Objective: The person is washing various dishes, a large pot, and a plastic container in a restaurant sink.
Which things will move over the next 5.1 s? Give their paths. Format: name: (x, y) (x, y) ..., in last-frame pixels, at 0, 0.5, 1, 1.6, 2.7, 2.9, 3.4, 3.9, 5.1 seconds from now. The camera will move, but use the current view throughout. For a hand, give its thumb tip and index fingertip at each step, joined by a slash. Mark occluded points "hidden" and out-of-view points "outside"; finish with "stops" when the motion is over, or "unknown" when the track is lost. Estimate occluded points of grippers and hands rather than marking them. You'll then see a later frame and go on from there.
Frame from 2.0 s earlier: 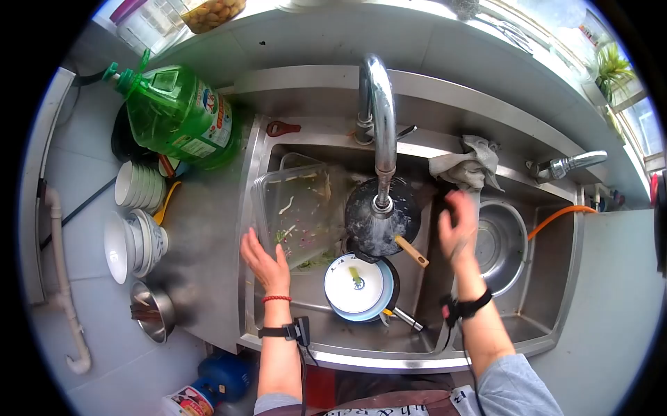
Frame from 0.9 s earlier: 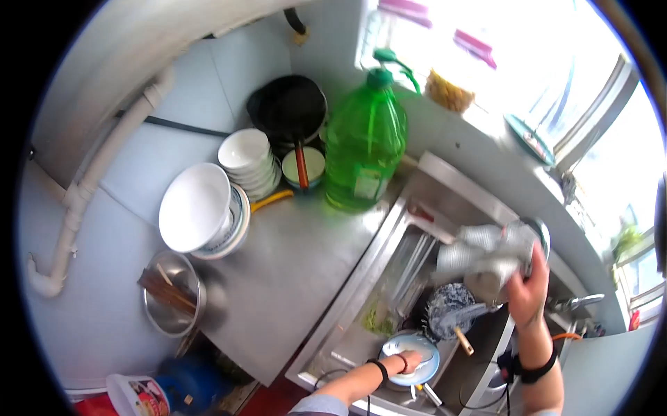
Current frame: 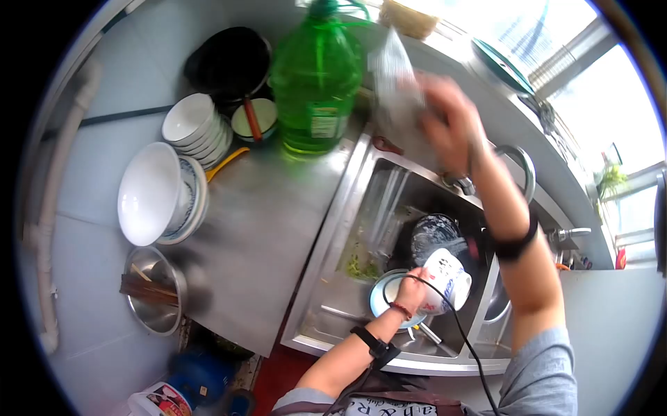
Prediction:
gray dishcloth: (398, 96) (475, 254) (486, 255) (455, 280) (477, 248) (448, 237) (451, 274) (462, 259) (490, 255)
white bowl with blue pattern: (444, 281) (464, 260) (453, 268) (441, 275) (445, 269) (443, 285) (442, 258) (469, 261) (441, 265)
left hand: (428, 269)/(435, 275) (460, 250)/(456, 257) (432, 248)/(438, 249) (429, 264)/(427, 263) (438, 265)/(436, 242) (437, 275)/(433, 264) (428, 273)/(424, 250) (461, 261)/(458, 225) (433, 279)/(431, 264)
right hand: (428, 107)/(417, 76) (469, 241)/(461, 242) (484, 252)/(477, 246) (453, 304)/(449, 299) (470, 274)/(473, 259) (443, 260)/(443, 245) (450, 270)/(450, 263) (462, 254)/(464, 254) (486, 263)/(489, 253)

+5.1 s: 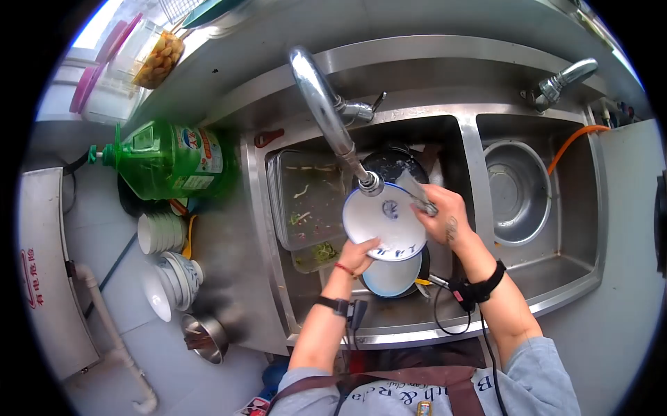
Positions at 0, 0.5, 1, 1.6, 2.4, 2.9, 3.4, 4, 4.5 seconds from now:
gray dishcloth: (416, 193) (401, 237) (392, 263) (391, 303) (394, 226) (393, 253) (397, 212) (400, 165) (388, 236)
white bowl with blue pattern: (385, 222) (370, 251) (229, 286) stops
large bowl with light blue rim: (393, 274) (393, 274) (382, 267) (356, 283) (368, 219) (361, 253) (368, 224) (390, 227) (384, 238)
left hand: (378, 243)/(377, 223) (349, 250)/(364, 237) (247, 300)/(245, 295) (349, 298)/(345, 277) (335, 240)/(351, 226) (313, 229)/(348, 216) (359, 229)/(362, 226) (338, 234)/(360, 217) (363, 219)/(394, 217)
right hand: (419, 204)/(419, 188) (403, 266)/(397, 250) (406, 289)/(408, 286) (392, 309)/(391, 300) (399, 263)/(378, 250) (394, 274)/(384, 263) (363, 193)/(364, 183) (417, 191)/(406, 172) (395, 257)/(379, 232)

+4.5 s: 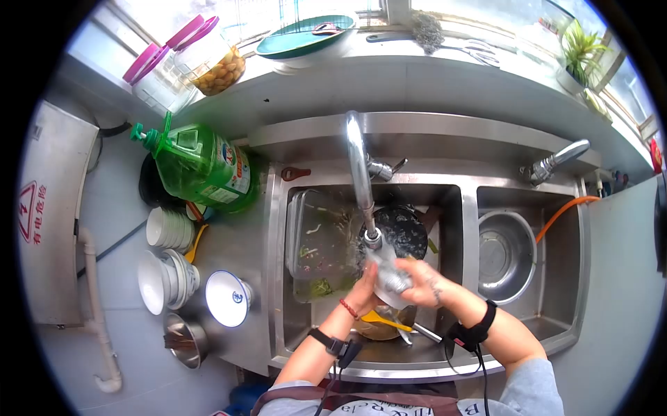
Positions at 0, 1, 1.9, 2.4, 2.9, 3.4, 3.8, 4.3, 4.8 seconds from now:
gray dishcloth: (391, 277) (417, 277) (411, 307) (397, 318) (391, 318) (392, 313) (392, 335) (404, 270) (416, 244)
large bowl with light blue rim: (386, 279) (345, 263) (349, 288) (159, 301) (151, 284) stops
yellow plastic spoon: (381, 319) (381, 319) (381, 319) (381, 319) (381, 319) (373, 315) (366, 300) (366, 251) (375, 269)
steel serving spoon: (403, 334) (403, 334) (403, 334) (403, 334) (403, 334) (382, 304) (377, 302) (380, 252) (394, 269)
left hand: (370, 261)/(394, 264) (315, 283)/(323, 264) (335, 317)/(340, 283) (160, 337)/(159, 319) (150, 305)/(154, 296) (166, 307)/(174, 311) (357, 333)/(363, 332) (374, 265)/(375, 259) (378, 290)/(380, 290)
right hand: (394, 294)/(384, 273) (427, 306)/(418, 291) (424, 330)/(415, 315) (407, 329)/(400, 311) (399, 337)/(394, 321) (392, 329)/(387, 319) (380, 335)/(376, 318) (403, 293)/(403, 262) (413, 246)/(415, 226)

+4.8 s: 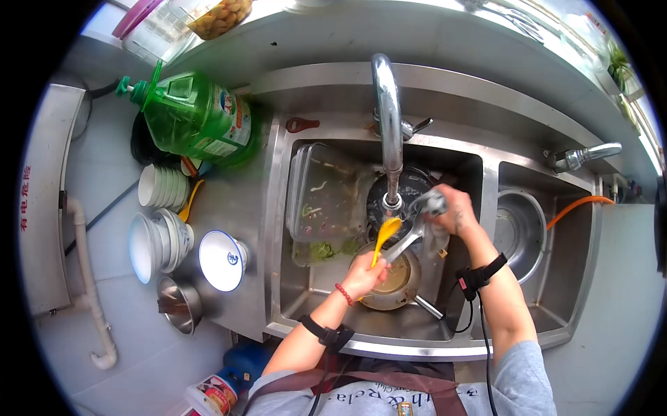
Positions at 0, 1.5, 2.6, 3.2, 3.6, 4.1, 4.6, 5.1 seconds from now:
gray dishcloth: (432, 214) (412, 271) (441, 286) (418, 302) (396, 334) (395, 317) (398, 297) (428, 199)
yellow plastic spoon: (385, 236) (196, 215) (207, 215) stops
steel serving spoon: (405, 239) (423, 235) (402, 223) (336, 292) (319, 308) (332, 297) (359, 274) (370, 289)
steel pan with metal handle: (388, 279) (388, 279) (388, 279) (384, 274) (374, 287) (391, 234) (392, 212) (415, 239)
left hand: (386, 260)/(389, 261) (195, 212)/(194, 209) (388, 239)/(394, 215) (354, 298)/(357, 295) (337, 321)/(346, 318) (354, 306)/(367, 296) (374, 271)/(381, 267) (391, 311)/(390, 308)
right hand: (429, 216)/(433, 194) (412, 265)/(417, 252) (432, 298)/(438, 279) (418, 311)/(416, 297) (398, 315)/(394, 321) (390, 315)/(387, 297) (399, 298)/(410, 271) (416, 204)/(435, 191)

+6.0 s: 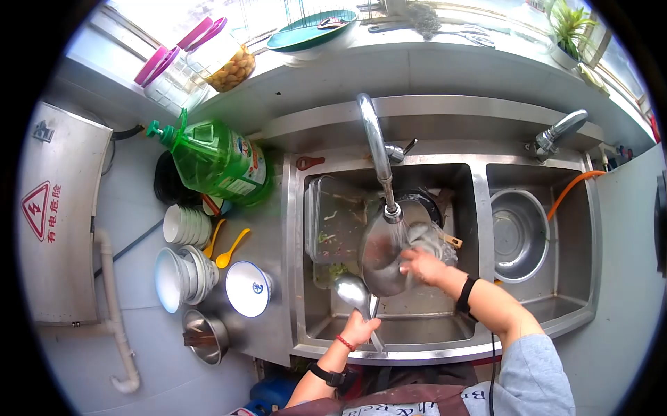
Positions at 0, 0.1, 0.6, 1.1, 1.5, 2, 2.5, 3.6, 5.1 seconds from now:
gray dishcloth: (429, 244) (416, 234) (423, 294) (396, 247) (438, 239) (439, 274) (439, 274) hidden hidden
steel serving spoon: (356, 298) (358, 302) (373, 282) (371, 280) (338, 296) (373, 308) (344, 297) (406, 252) (216, 369)
steel pan with metal handle: (396, 250) (397, 253) (414, 243) (405, 233) (392, 255) (395, 246) (413, 239) (430, 235) (237, 348)
left hand: (378, 321)/(374, 318) (380, 324)/(377, 321) (379, 307)/(368, 290) (367, 302)/(359, 283) (353, 321)/(351, 307) (388, 317)/(398, 310) (361, 316)/(359, 308) (423, 269)/(424, 263) (237, 375)/(232, 369)
right hand: (410, 273)/(398, 270) (407, 250)/(396, 242) (434, 293)/(425, 280) (408, 277)/(391, 267) (452, 236)/(440, 222) (407, 306)/(414, 300) (414, 298)/(419, 296) (447, 303)/(449, 295) (269, 323)/(272, 309)

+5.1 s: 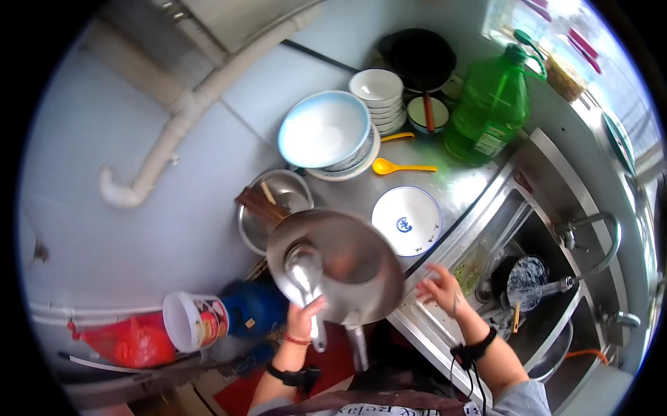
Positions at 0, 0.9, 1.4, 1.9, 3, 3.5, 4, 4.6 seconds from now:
gray dishcloth: hidden (496, 321) (532, 323) (548, 294) (562, 299) (575, 305) (542, 298) (552, 303)
steel serving spoon: (306, 280) (351, 252) stops
steel pan with metal handle: (335, 266) (337, 246) (416, 262) stops
ladle with wooden handle: (517, 309) (517, 309) (517, 309) (505, 317) (518, 319) (508, 297) (495, 316) (502, 300)
left hand: (320, 300)/(314, 288) (310, 262)/(301, 254) (521, 317)/(517, 319) (526, 330)/(523, 330) (534, 325)/(532, 333) (526, 315)/(521, 315) (509, 335)/(503, 331) (515, 306)/(516, 301)
right hand: (423, 279)/(426, 265) (489, 335)/(495, 328) (520, 325)/(524, 322) (535, 296)/(539, 283) (548, 310)/(553, 297) (558, 324)/(562, 308) (534, 304)/(539, 291) (541, 304)/(540, 301)

